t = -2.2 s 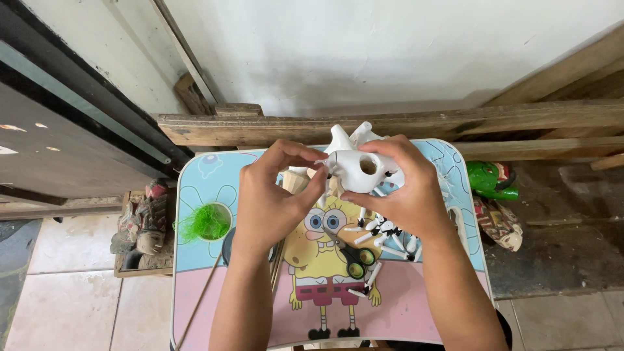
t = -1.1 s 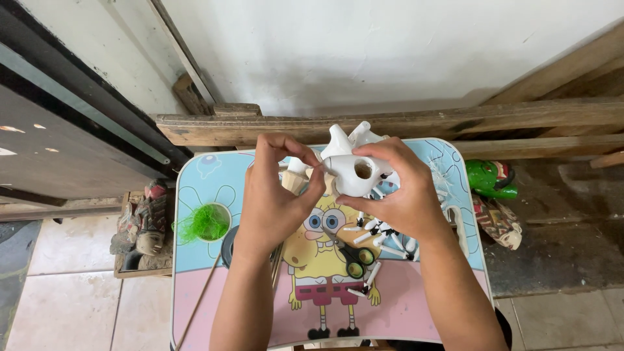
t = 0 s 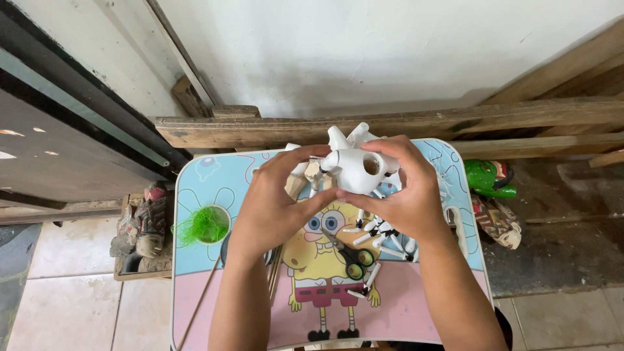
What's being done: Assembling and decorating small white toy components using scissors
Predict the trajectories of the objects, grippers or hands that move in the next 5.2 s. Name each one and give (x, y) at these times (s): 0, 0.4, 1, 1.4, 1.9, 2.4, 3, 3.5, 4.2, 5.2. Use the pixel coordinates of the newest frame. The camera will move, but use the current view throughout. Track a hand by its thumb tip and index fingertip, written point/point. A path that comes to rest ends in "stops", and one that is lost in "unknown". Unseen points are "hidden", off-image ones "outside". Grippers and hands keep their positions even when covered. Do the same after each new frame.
white hollow puppet torso: (360, 172) (352, 177) (344, 180) (347, 176) (344, 173) (345, 173) (341, 171) (340, 169) (346, 171) (327, 162)
white puppet arm with black band: (325, 169) (320, 174) (314, 182) (319, 188) (324, 189) (327, 191) (335, 189) (333, 184) (328, 178) (352, 156)
left hand: (340, 194)/(329, 155) (349, 245)/(329, 179) (343, 207)/(337, 161) (336, 203)/(342, 163) (329, 197)/(336, 163) (320, 195)/(334, 165) (310, 185)/(331, 166) (307, 177)/(330, 161) (338, 194)/(340, 163) (336, 194)/(317, 147)
right hand: (338, 190)/(366, 146) (336, 202)/(359, 150) (347, 204)/(355, 153) (361, 180)/(356, 176) (356, 177)/(344, 172) (353, 179)/(345, 175) (352, 173)/(341, 173) (349, 171)/(343, 169) (369, 164)/(366, 164) (380, 184)/(388, 200)

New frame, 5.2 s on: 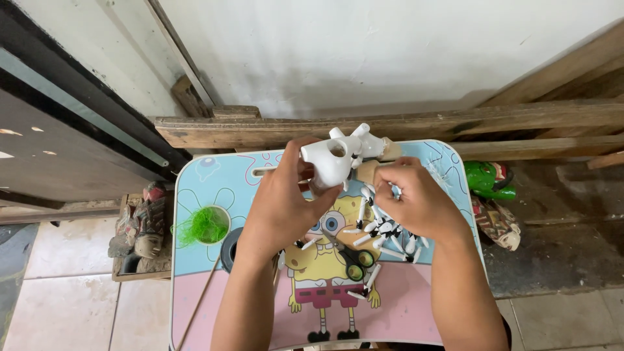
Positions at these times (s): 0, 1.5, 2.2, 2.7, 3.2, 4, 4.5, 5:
white hollow puppet torso: (329, 162) (323, 163) (319, 160) (318, 158) (314, 158) (309, 152) (327, 143) (326, 137)
white puppet arm with black band: (354, 156) (351, 163) (346, 164) (346, 162) (345, 161) (335, 152) (356, 136) (358, 136)
white puppet arm with black band: (304, 244) (304, 244) hidden hidden (306, 232) (355, 180) (356, 177) (339, 166)
left hand: (337, 194)/(319, 146) (325, 187)/(315, 146) (324, 186)/(310, 143) (322, 187)/(308, 140) (318, 184)/(304, 141) (321, 179)/(292, 130) (332, 165)/(329, 122) (347, 167)/(342, 134)
right hand: (382, 184)/(389, 200) (362, 195)/(361, 186) (288, 250)/(309, 239) (289, 243)/(303, 234) (319, 227)/(322, 230) (368, 180)/(368, 168) (362, 165)/(355, 155) (353, 166)/(348, 159)

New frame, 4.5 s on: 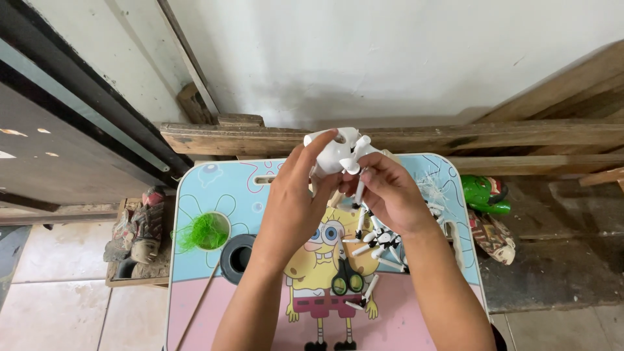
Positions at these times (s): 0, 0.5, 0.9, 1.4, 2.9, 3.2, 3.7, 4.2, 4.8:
white hollow puppet torso: (331, 152) (331, 146) (340, 155) (351, 185) (363, 187) stops
white puppet arm with black band: (358, 185) (342, 173) (340, 172) (334, 195) (320, 174) (325, 181) stops
left hand: (335, 173)/(334, 132) (350, 175)/(346, 143) (352, 179)/(359, 159) (347, 204)/(356, 197) (321, 187)/(320, 169) (330, 194)/(334, 153) (334, 193)/(339, 156) (334, 185)/(340, 158) (335, 183)/(338, 164)
right hand: (363, 175)/(357, 164) (354, 175)/(349, 168) (371, 167)/(381, 149) (351, 206)/(352, 174) (370, 199)/(369, 165) (369, 199)/(368, 164) (367, 200)/(367, 163) stops

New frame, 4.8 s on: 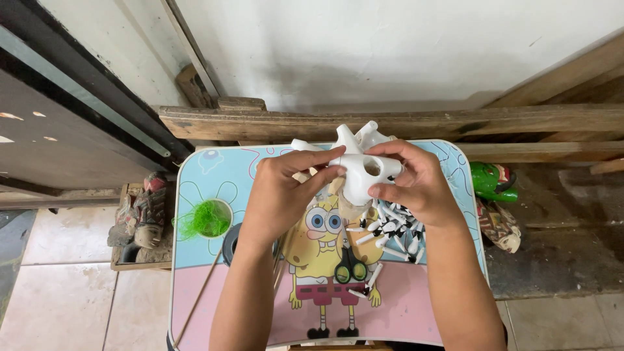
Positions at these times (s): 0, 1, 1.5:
white hollow puppet torso: (364, 175) (347, 157) (341, 141)
white puppet arm with black band: hidden (373, 144) (369, 127)
white puppet arm with black band: (331, 171) (313, 175) (310, 164)
left hand: (340, 172)/(343, 152) (328, 155)/(321, 138) (320, 144)/(309, 129)
right hand: (370, 192)/(371, 153) (373, 201)/(366, 196) (318, 217)/(315, 195)

